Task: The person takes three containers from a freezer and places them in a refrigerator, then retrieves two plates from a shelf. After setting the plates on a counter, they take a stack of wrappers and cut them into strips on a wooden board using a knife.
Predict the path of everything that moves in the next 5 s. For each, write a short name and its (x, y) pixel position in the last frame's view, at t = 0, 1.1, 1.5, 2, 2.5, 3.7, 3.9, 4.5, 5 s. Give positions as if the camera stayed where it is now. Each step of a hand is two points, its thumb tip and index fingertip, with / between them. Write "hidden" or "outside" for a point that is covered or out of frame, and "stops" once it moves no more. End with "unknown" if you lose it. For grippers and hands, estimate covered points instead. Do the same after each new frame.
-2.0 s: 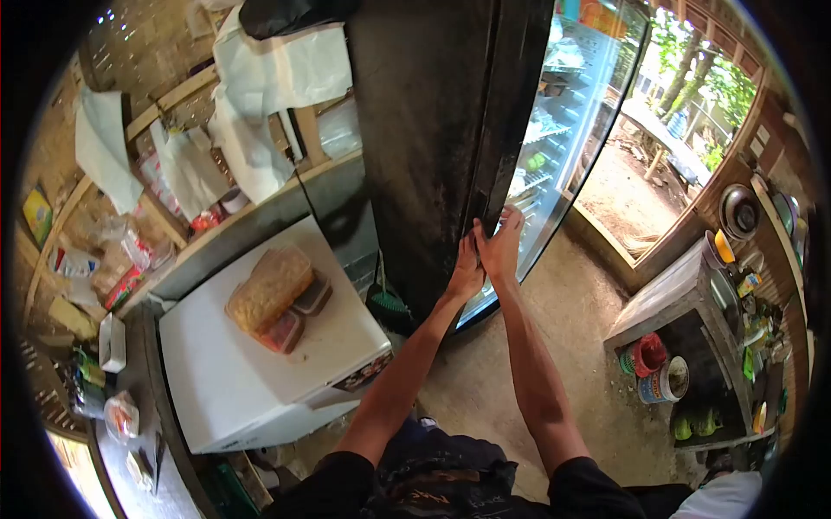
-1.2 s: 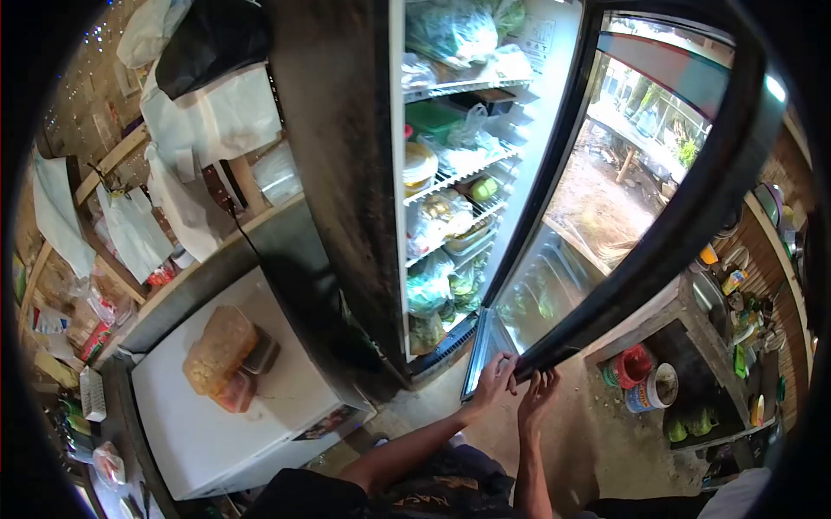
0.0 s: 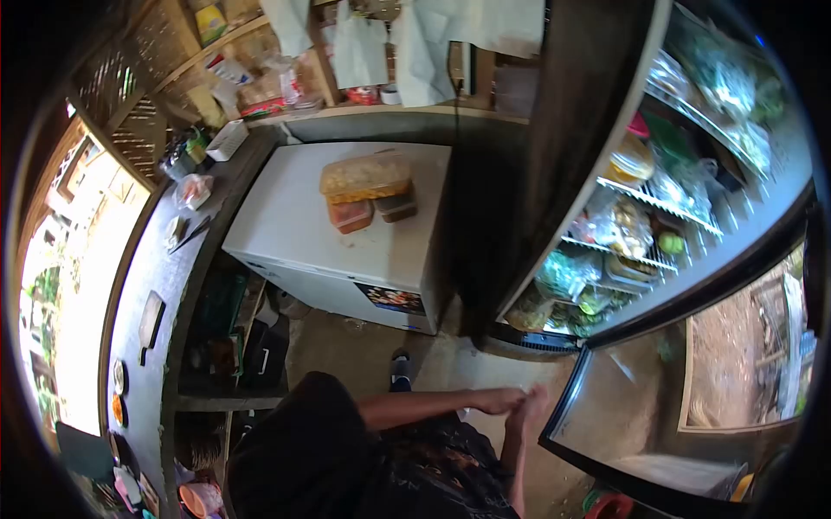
clear container of pale round food: (366, 178) (383, 190) (442, 265) (609, 305) (700, 238) (632, 111) (625, 108) hidden hidden
left hand: (520, 406)/(532, 400) (332, 200)/(340, 206) (391, 253)/(403, 248) (550, 315)/(559, 305) (659, 284)/(643, 255) (624, 91)/(604, 99) (608, 96)/(597, 99) (636, 128)/(628, 123) (486, 254)/(485, 245)
right hand: (541, 388)/(535, 383) (436, 191)/(439, 189) (504, 285)/(506, 279) (624, 329)/(638, 324) (709, 266)/(700, 241) (636, 91)/(633, 87) (625, 95)/(626, 80) (637, 111)/(640, 112) (492, 241)/(489, 238)

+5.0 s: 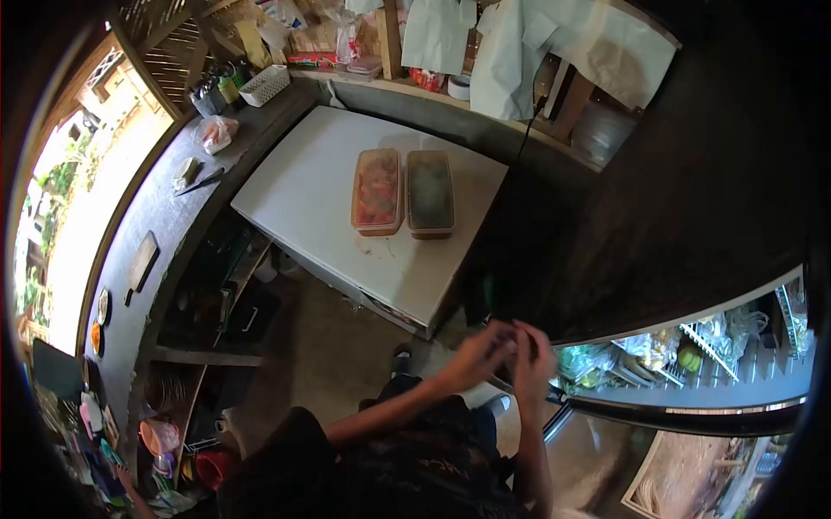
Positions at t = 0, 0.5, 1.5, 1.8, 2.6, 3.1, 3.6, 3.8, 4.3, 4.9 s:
clear container of green vegetables: (430, 193) (432, 193) (465, 276) (513, 353) (642, 461) (742, 350) (736, 287) (732, 268) (725, 248) (722, 236)
left hand: (510, 342)/(512, 328) (418, 223)/(411, 216) (438, 282)/(438, 277) (476, 357)/(477, 347) (619, 485)/(622, 459) (752, 342)/(747, 322) (739, 247)/(721, 245) (727, 246)/(726, 234) (713, 249)/(742, 238) (744, 235)/(732, 218)
right hand: (522, 330)/(520, 321) (454, 209)/(461, 207) (491, 306)/(497, 302) (534, 393)/(539, 378) (647, 500)/(652, 484) (758, 377)/(755, 363) (768, 298)/(760, 291) (765, 266)/(769, 261) (745, 228)/(750, 220) (741, 221)/(742, 215)

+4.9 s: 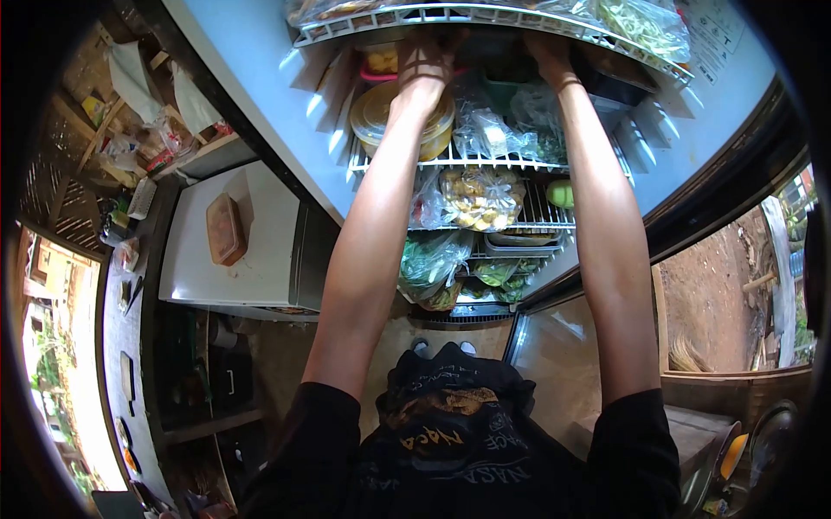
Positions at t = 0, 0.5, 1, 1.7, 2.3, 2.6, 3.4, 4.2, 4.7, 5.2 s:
clear container of red food: (226, 230) (226, 230) (226, 230) (226, 230) (239, 250) (245, 256) (356, 340) (545, 219) (557, 181) hidden
left hand: (467, 26)/(451, 27) (458, 83)/(452, 73) (349, 312)/(352, 310) (207, 271)/(207, 269) (229, 274)/(229, 272) (230, 274)/(238, 263) (314, 344)/(332, 328) (519, 221)/(522, 203) (535, 154)/(524, 150) (535, 147)/(529, 131)
right hand: (521, 24)/(524, 20) (525, 68)/(525, 60) (353, 313)/(352, 305) (221, 268)/(229, 266) (250, 264)/(262, 262) (256, 267)/(267, 268) (359, 371)/(391, 347) (588, 238)/(576, 235) (573, 187)/(582, 194) (573, 161)/(579, 163)

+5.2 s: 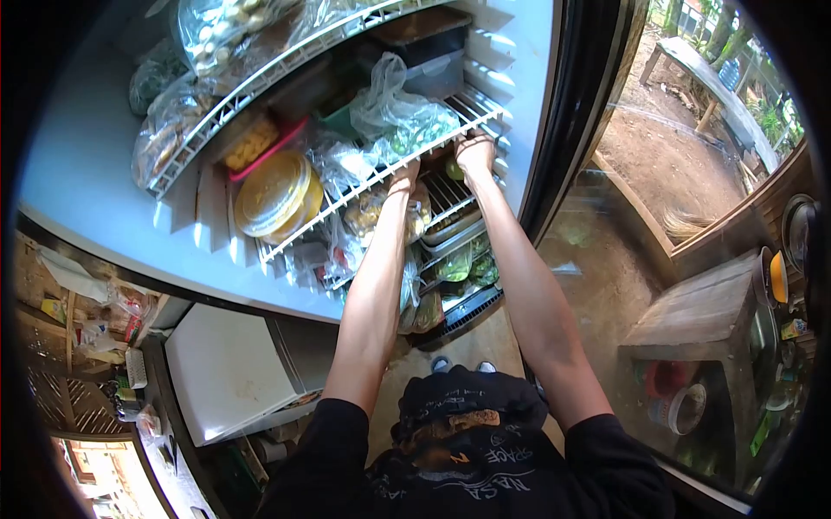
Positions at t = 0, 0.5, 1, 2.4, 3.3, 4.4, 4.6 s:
glass refrigerator door with black frame: (669, 253) (669, 253) (669, 253) (664, 229) (451, 154) (424, 211) hidden
left hand: (415, 140)/(404, 130) (417, 145)/(406, 134) (451, 309)/(447, 301) (517, 515)/(534, 501) (293, 362)/(289, 341) (404, 488)/(403, 479) (378, 479)/(380, 473)
right hand: (453, 131)/(461, 129) (448, 134)/(454, 133) (455, 302)/(449, 308) (563, 489)/(572, 469) (283, 388)/(297, 368) (423, 448)/(422, 443) (397, 416)/(399, 413)

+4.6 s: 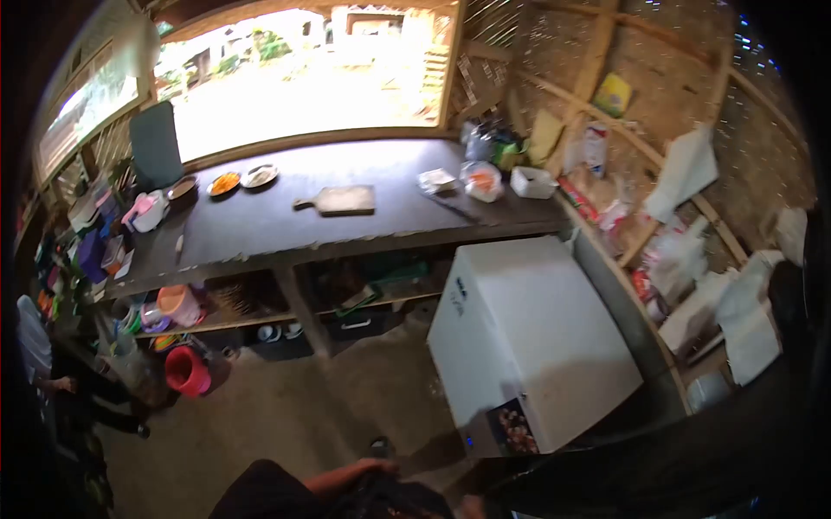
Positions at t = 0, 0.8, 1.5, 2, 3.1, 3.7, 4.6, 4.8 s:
brown glass plate: hidden hidden hidden (282, 303) (270, 336) (277, 272) (356, 182) (356, 181)
left hand: (397, 471)/(396, 467) (367, 343)/(366, 343) (276, 332)/(278, 335) (268, 302)/(265, 304) (252, 344)/(246, 343) (241, 270)/(247, 266) (336, 176)/(339, 177) (337, 174)/(338, 175)
right hand: (455, 493)/(456, 493) (378, 338)/(379, 340) (280, 337)/(281, 336) (283, 302)/(295, 307) (277, 323)/(285, 326) (289, 262)/(293, 261) (373, 171)/(376, 173) (372, 172)/(375, 173)

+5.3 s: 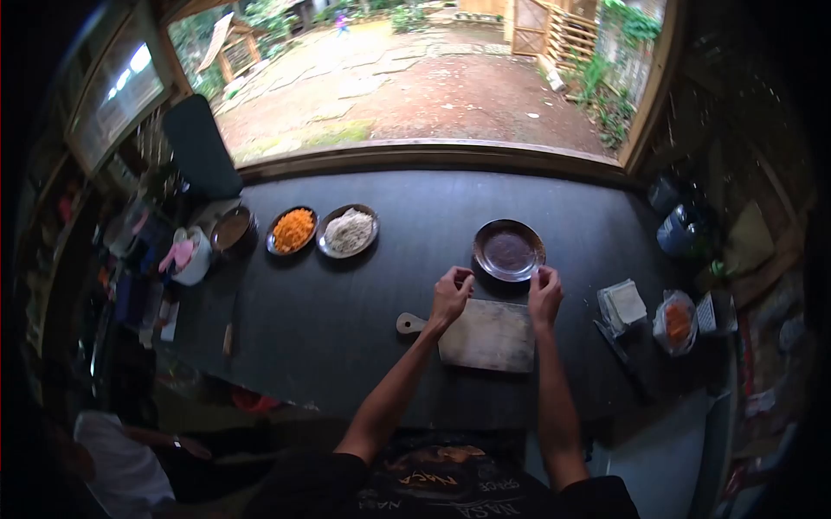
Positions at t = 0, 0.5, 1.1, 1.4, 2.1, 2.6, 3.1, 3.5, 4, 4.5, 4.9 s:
brown glass plate: hidden hidden hidden hidden (348, 397) (339, 419) (346, 512) (432, 427) (433, 270) (440, 243) (449, 241)
left hand: (471, 273)/(470, 271) (373, 453)/(374, 450) (350, 425)/(351, 423) (354, 386)/(353, 385) (354, 383)/(349, 381) (336, 420)/(331, 410) (335, 506)/(332, 493) (396, 413)/(391, 397) (407, 282)/(399, 275) (415, 270)/(408, 265) (422, 266)/(417, 260)
right hand: (534, 267)/(539, 268) (384, 461)/(382, 451) (364, 423)/(364, 428) (370, 380)/(376, 382) (364, 390)/(387, 387) (368, 416)/(380, 411) (388, 517)/(394, 516) (470, 415)/(475, 410) (462, 278)/(463, 281) (504, 273)/(496, 281) (536, 276)/(534, 280)

